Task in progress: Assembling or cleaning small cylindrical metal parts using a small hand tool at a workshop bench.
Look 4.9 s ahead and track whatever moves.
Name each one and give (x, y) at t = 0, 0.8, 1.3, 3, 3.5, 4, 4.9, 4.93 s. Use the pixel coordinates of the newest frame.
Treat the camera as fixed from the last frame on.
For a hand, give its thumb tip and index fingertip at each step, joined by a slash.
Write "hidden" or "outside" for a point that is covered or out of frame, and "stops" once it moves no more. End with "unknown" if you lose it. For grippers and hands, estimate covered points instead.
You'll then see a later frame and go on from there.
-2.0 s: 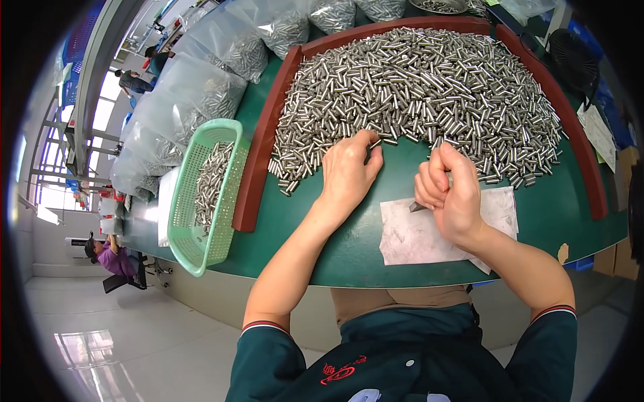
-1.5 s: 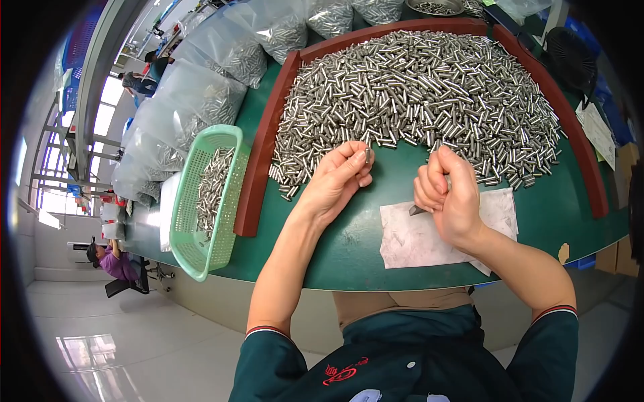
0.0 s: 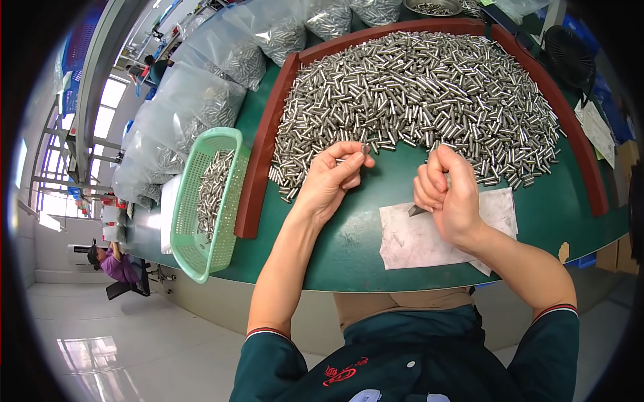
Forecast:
small steel cylinder: (365, 151) (342, 159) hidden hidden hidden hidden hidden hidden
small steel cylinder: hidden hidden (373, 146) (357, 151) (338, 151) hidden hidden hidden
small steel cylinder: hidden hidden hidden hidden hidden (360, 150) (367, 161) (368, 162)
left hand: (358, 154)/(363, 152) (331, 139)/(345, 153) (372, 152)/(364, 150) (349, 152)/(356, 140) (335, 132)/(338, 145) (359, 155)/(354, 151) (361, 163)/(370, 162) (365, 167)/(373, 167)

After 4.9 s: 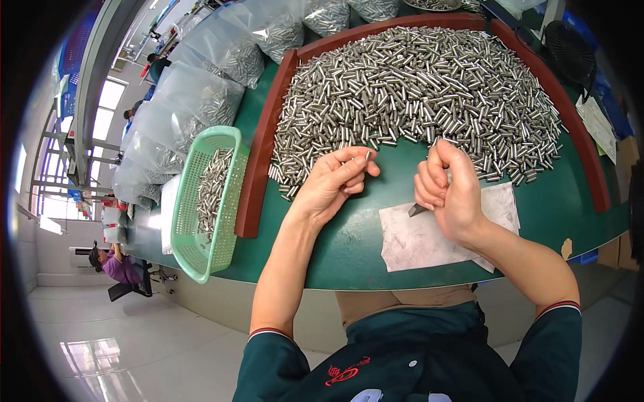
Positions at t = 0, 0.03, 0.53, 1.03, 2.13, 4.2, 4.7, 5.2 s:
small steel cylinder: (367, 157) (368, 158) (403, 214) (403, 214) (388, 215) (374, 164) (403, 203) (407, 216)
left hand: (361, 158)/(371, 157) (365, 162)/(373, 163) (400, 220)/(392, 213) (399, 218)/(391, 215) (401, 218)/(392, 215) (368, 161)/(374, 162) (400, 205)/(394, 202) (401, 222)/(390, 218)

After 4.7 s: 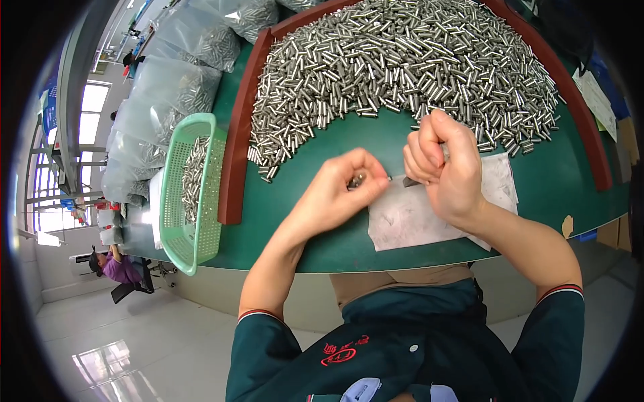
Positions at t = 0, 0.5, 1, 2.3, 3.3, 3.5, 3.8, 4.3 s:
small steel cylinder: (387, 180) (394, 193) (395, 193) hidden hidden hidden hidden hidden
left hand: (384, 182)/(378, 179) (387, 200)/(375, 197) (388, 201)/(375, 198) (333, 120)/(331, 122) (327, 142)/(322, 139) (355, 109)/(348, 105) outside outside
right hand: (435, 111)/(441, 161) (428, 123)/(437, 170) (425, 126)/(436, 171) (423, 125)/(435, 171) (410, 132)/(420, 177) (406, 143)/(414, 183) (396, 146)/(403, 183) (415, 142)/(422, 185)

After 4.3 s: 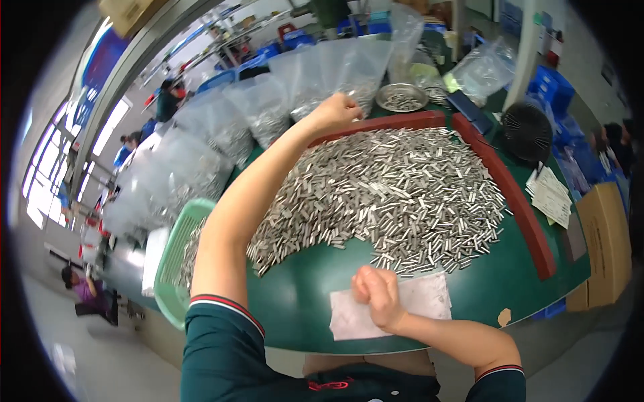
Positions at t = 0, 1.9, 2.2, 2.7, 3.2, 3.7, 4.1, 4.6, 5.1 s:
small metal scraper blade: hidden (360, 307) outside outside outside hidden hidden outside (422, 335)
left hand: (354, 113)/(351, 119) (177, 301)/(160, 288) (214, 345)/(201, 340) (210, 384)/(200, 381) (191, 360)/(182, 355) (176, 367)/(168, 364) (183, 383)/(175, 380) (195, 370)/(189, 364) (354, 300)/(360, 291)
right hand: (363, 268)/(367, 296) (393, 287)/(388, 309) outside unknown

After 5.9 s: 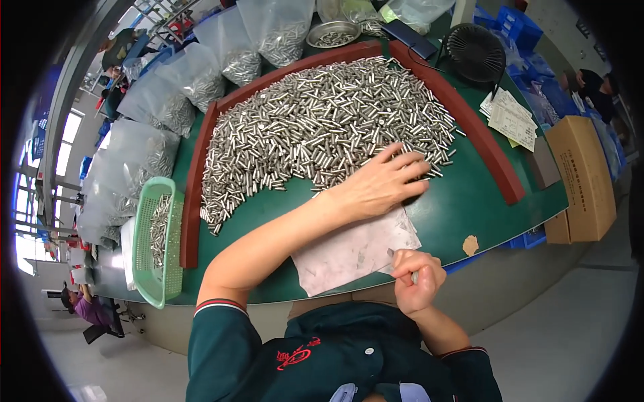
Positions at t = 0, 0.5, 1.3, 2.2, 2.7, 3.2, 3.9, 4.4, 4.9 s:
small metal scraper blade: (402, 263) (398, 261) (393, 262) (393, 262) (390, 268) (389, 267) (387, 267) (373, 268) (350, 266)
left hand: (405, 193)/(421, 185) (376, 192)/(384, 184) (287, 212)/(298, 204) (312, 213)/(323, 204) (331, 222)/(343, 202) (340, 220)/(361, 197) (371, 251)/(381, 196) (301, 269)/(299, 216) (300, 282)/(301, 228)
right hand: (421, 267)/(394, 275) (423, 261)/(398, 270) (424, 268)/(397, 275) (426, 266)/(401, 273) (390, 293)/(378, 291) (384, 296)/(376, 292) (382, 291)/(374, 290) (377, 291)/(367, 291) (370, 282)/(357, 285)

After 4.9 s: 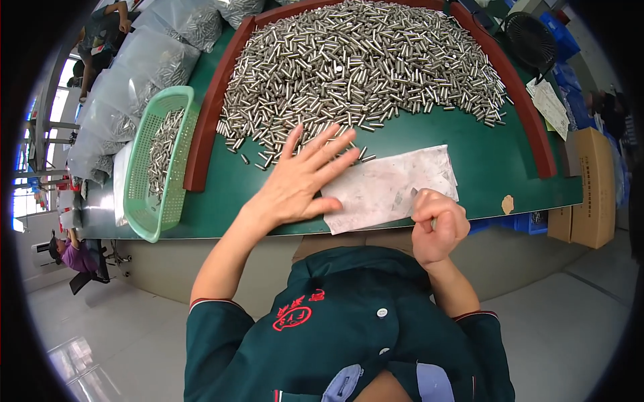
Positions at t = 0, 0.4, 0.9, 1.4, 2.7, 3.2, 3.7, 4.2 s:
small metal scraper blade: (416, 194) (430, 193) (427, 194) (402, 197) (408, 186) stops
left hand: (344, 210)/(349, 150) (341, 225)/(336, 157) (306, 201)/(292, 174) (200, 310)/(194, 311) (309, 169)/(307, 165) (320, 162)/(319, 159) (247, 186)/(243, 189) (289, 189)/(288, 180)
right hand: (439, 215)/(417, 219) (455, 215)/(431, 216) (442, 218)/(421, 219) (416, 227)/(401, 229) (439, 203)/(418, 214) (434, 208)/(415, 214) (437, 205)/(415, 213) (450, 200)/(424, 211)

